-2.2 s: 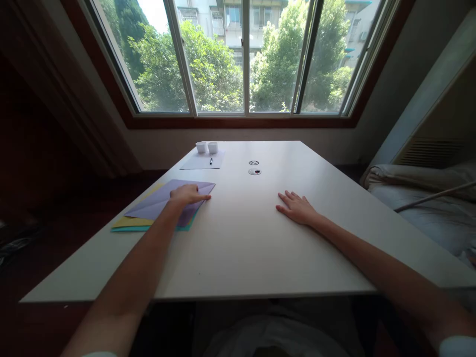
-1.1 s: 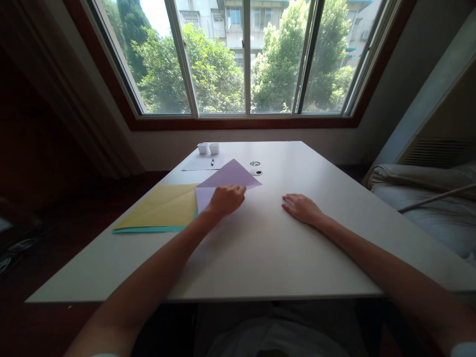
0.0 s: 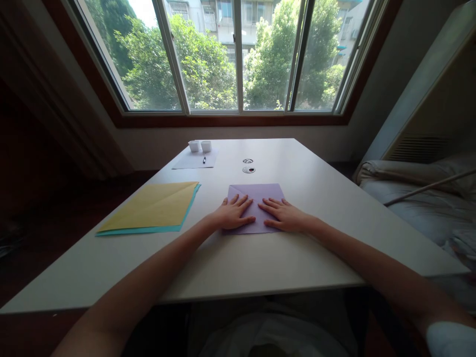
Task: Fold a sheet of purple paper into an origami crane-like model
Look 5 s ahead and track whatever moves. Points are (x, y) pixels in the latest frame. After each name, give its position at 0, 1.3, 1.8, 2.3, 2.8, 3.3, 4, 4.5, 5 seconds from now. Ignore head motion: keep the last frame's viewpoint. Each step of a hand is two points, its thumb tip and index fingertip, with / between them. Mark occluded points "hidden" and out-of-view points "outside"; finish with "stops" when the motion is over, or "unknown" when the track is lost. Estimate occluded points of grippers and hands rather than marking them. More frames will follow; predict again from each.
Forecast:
purple paper sheet: (257, 206) (255, 217) (253, 210) (258, 208) (261, 215) (264, 220) (252, 203) (255, 204) (261, 210)
left hand: (256, 219)/(253, 199) (230, 193)/(225, 193) (235, 200)/(236, 193) (235, 199)/(237, 192) (234, 202)/(238, 200) (239, 208)/(243, 206) (233, 201)/(232, 194) (235, 200)/(238, 194) (227, 177)/(243, 187)
right hand: (264, 224)/(258, 205) (286, 227)/(276, 207) (280, 214)/(278, 193) (284, 202)/(282, 191) (288, 202)/(286, 201) (291, 202)/(286, 204) (286, 205)/(283, 180) (285, 199)/(276, 188) (286, 192)/(285, 188)

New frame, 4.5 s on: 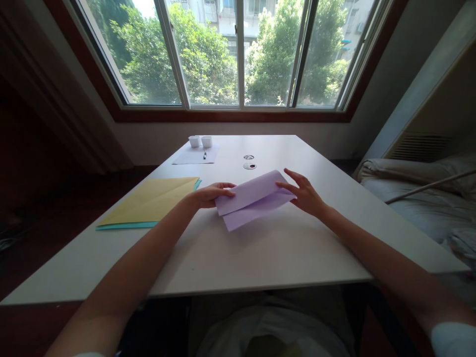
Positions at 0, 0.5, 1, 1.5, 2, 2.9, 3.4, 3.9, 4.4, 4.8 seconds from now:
purple paper sheet: (255, 199) (262, 205) (265, 193) (263, 193) (262, 195) (264, 194) (263, 194) (263, 194) (263, 202) (263, 207)
left hand: (235, 195)/(239, 190) (227, 171)/(243, 182) (242, 189)/(242, 190) (238, 190)/(240, 178) (239, 185)/(240, 178) (239, 184)/(239, 178) (238, 185)/(237, 179) (237, 184)/(237, 179) (236, 191)/(237, 190) (235, 198)/(239, 200)
right hand: (286, 195)/(277, 183) (287, 187)/(286, 184) (291, 180)/(289, 178) (288, 188)/(290, 168) (288, 185)/(284, 176) (290, 183)/(286, 177) (291, 184)/(287, 176) (291, 183)/(287, 177) (287, 190)/(282, 187) (284, 197)/(279, 196)

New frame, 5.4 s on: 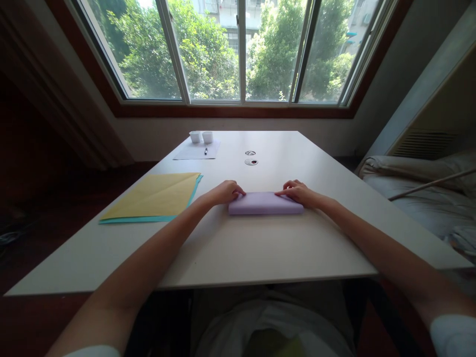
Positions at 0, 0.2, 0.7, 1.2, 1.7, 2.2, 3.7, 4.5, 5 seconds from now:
left hand: (237, 194)/(245, 196) (240, 195)/(246, 196) (255, 195)/(246, 197) (259, 198)/(247, 197) (261, 193)/(251, 194) (262, 205)/(246, 200) (234, 221)/(244, 194) (250, 202)/(253, 197) (252, 194)/(245, 192)
right hand: (287, 194)/(276, 195) (288, 195)/(275, 195) (275, 195)/(280, 198) (270, 200)/(279, 198) (265, 195)/(275, 195) (266, 208)/(279, 199) (302, 220)/(275, 194) (273, 221)/(268, 215) (275, 209)/(266, 201)

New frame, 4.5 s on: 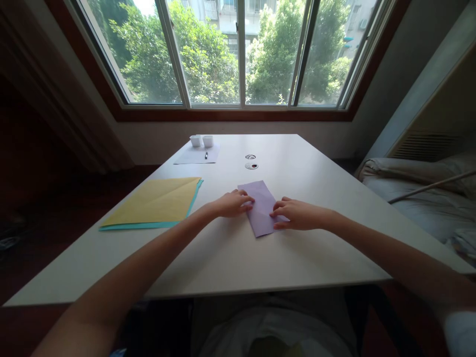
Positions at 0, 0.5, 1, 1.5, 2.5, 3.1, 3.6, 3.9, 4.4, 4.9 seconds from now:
purple paper sheet: (261, 207) (264, 210) (264, 211) (268, 206) (272, 195) (270, 206) (273, 207) (273, 209) (273, 209) (270, 214)
left hand: (251, 208)/(255, 202) (253, 199)/(246, 197) (254, 203)/(250, 188) (259, 199)/(256, 195) (259, 190)/(261, 192) (261, 198)/(259, 188) (258, 199)/(258, 190) (259, 198)/(257, 191) (258, 197)/(256, 192) (256, 200)/(255, 198)
right hand: (275, 228)/(270, 221) (277, 215)/(268, 206) (276, 216)/(267, 204) (281, 200)/(274, 197) (281, 197)/(278, 196) (284, 196)/(279, 188) (284, 196)/(280, 187) (283, 197)/(280, 187) (285, 196)/(281, 186) (280, 201)/(275, 195)

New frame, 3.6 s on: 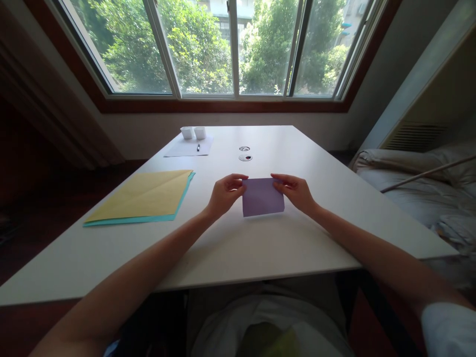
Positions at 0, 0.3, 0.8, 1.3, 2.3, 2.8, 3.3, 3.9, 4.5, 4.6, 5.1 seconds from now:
purple paper sheet: (263, 196) (264, 199) (263, 199) (261, 204) (262, 204) (261, 203) (261, 206) (262, 208) (259, 210) (259, 210) (255, 209)
left hand: (247, 188)/(248, 179) (249, 187)/(247, 180) (248, 187)/(246, 181) (246, 190)/(246, 188) (246, 190)/(247, 187) (246, 191)/(246, 186) (242, 196)/(246, 196) (248, 200)/(251, 200) (251, 224)/(251, 199) stops
right hand: (275, 185)/(271, 176) (274, 186)/(271, 176) (276, 185)/(272, 175) (271, 190)/(266, 185) (272, 190)/(266, 186) (274, 189)/(268, 184) (270, 195)/(265, 193) (266, 201)/(261, 201) (265, 217)/(263, 201) (265, 219)/(262, 201) (255, 227)/(264, 206)

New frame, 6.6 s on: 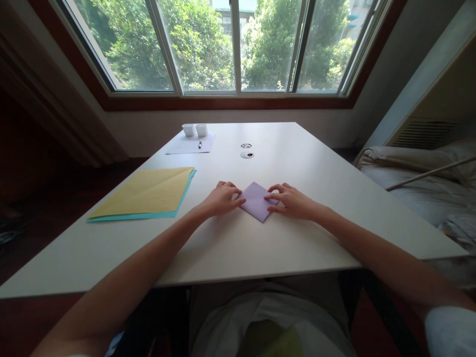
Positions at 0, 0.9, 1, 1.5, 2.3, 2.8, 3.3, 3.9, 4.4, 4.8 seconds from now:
purple paper sheet: (259, 201) (260, 189) (259, 186) (261, 184) (271, 195) (274, 190) stops
left hand: (246, 200)/(242, 195) (244, 189)/(243, 188) (242, 188)/(241, 186) (246, 196)/(249, 187) (257, 202)/(260, 200) (255, 189)/(253, 181) (254, 186)/(251, 180) (253, 183)/(250, 180) (250, 181)/(249, 181) (249, 178)/(251, 180)
right hand: (268, 210)/(263, 200) (277, 189)/(274, 186) (280, 187)/(274, 176) (277, 193)/(275, 189) (275, 190)/(270, 175) (277, 186)/(273, 177) stops

